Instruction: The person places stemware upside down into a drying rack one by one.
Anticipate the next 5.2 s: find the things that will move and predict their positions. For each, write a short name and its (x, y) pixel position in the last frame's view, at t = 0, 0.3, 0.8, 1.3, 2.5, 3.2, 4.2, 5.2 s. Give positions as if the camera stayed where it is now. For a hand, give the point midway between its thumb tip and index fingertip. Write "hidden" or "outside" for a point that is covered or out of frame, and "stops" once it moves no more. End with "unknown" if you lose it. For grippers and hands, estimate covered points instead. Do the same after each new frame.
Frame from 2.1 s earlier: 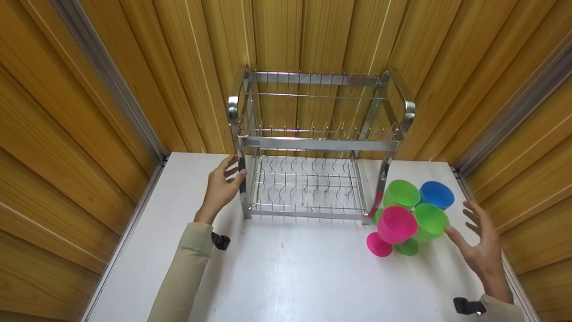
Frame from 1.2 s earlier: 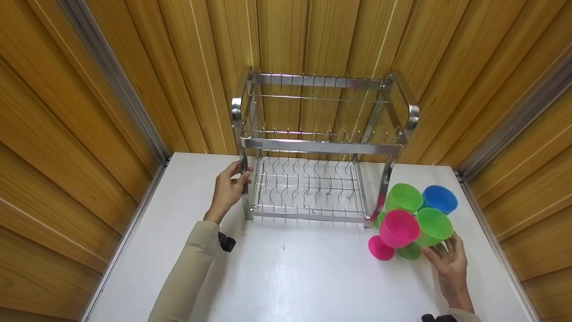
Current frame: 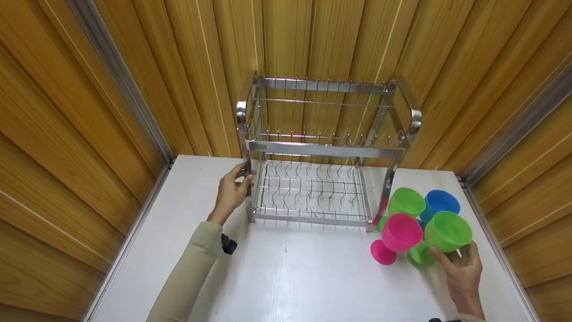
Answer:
green plastic goblet: (442, 237) (456, 234) (460, 222) (465, 207) (370, 209) (346, 211) (325, 203) (341, 210)
left hand: (257, 173) (257, 173) (256, 173) (253, 171) (310, 200) (333, 211) (309, 204) (324, 211)
right hand: (450, 243) (464, 240) unknown

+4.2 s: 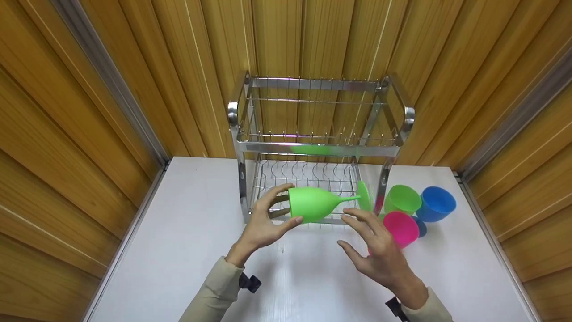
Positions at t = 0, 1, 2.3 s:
green plastic goblet: (319, 203) (335, 209) (346, 197)
left hand: (303, 205) (318, 211) (285, 202)
right hand: (342, 232) (346, 210) (357, 193)

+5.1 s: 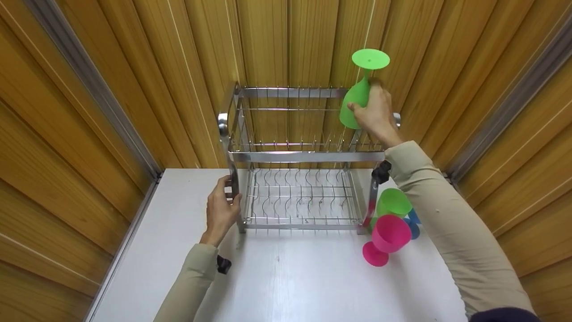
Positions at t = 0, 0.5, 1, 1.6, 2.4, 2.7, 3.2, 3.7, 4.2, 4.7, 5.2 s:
pink plastic goblet: (389, 238) (389, 238) (389, 238) (389, 238) (389, 238) (390, 237) (390, 236) (394, 238) (390, 233) (376, 224) (354, 220)
left hand: (242, 188) (242, 188) (242, 189) (242, 189) (243, 190) (243, 190) (243, 191) (243, 191) (241, 191) (247, 193) (283, 204)
right hand: (362, 95) (365, 94) (392, 103) (417, 168) (419, 231) (402, 239) (393, 239) (395, 239) (393, 236) (381, 230) (360, 226)

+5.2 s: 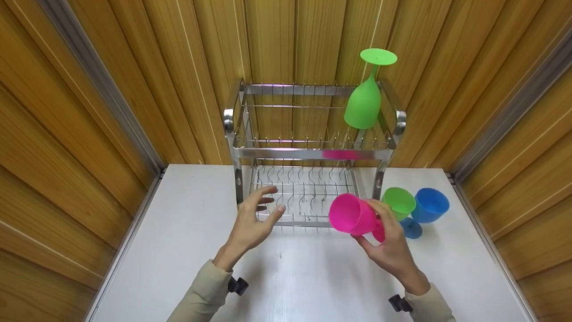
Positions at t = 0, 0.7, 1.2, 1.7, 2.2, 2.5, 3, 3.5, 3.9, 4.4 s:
pink plastic goblet: (357, 217) (339, 215) (332, 214) (310, 210) (314, 208) (324, 209) (332, 209) (335, 206) (339, 200) (339, 175)
left hand: (286, 200) (318, 216) (324, 217) (299, 211) (300, 210) (308, 211) (318, 214) (311, 210) (273, 194) (244, 190)
right hand: (363, 224) (341, 222) (332, 222) (339, 232) (336, 238) (338, 225) (342, 211) (344, 207) (349, 200) (347, 173)

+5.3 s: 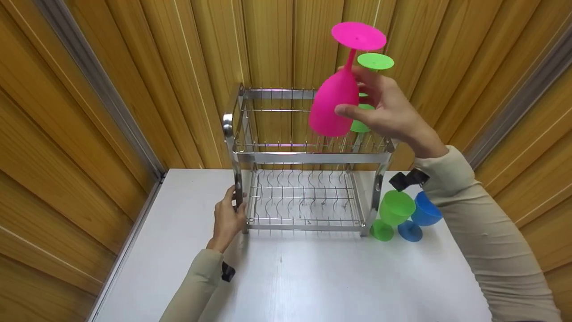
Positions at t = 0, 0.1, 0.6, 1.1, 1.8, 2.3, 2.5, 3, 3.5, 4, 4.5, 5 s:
blue plastic goblet: (425, 213) (425, 213) (425, 213) (425, 213) (425, 213) (425, 213) (425, 213) (425, 213) (425, 213) (425, 213) (435, 216) (437, 216)
right hand: (340, 93) (338, 88) (330, 91) (332, 96) (338, 93) (353, 101) (369, 111) (436, 141) (453, 180) (444, 207) (431, 217) (432, 218)

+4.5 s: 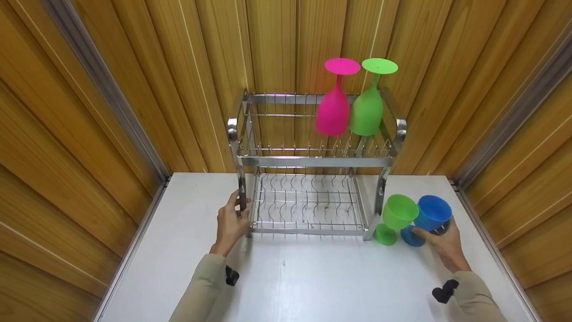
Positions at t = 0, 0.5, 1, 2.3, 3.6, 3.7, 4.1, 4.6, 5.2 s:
blue plastic goblet: (430, 216) (432, 216) (444, 206) (413, 203) (347, 223) (347, 222) (343, 220) (322, 208) (333, 215)
left hand: (251, 202) (251, 203) (251, 203) (258, 200) (331, 225) (333, 225) (330, 222) (306, 214) (313, 219)
right hand: (434, 221) (435, 223) (450, 209) (422, 209) (352, 229) (351, 228) (350, 227) (350, 239) (347, 221)

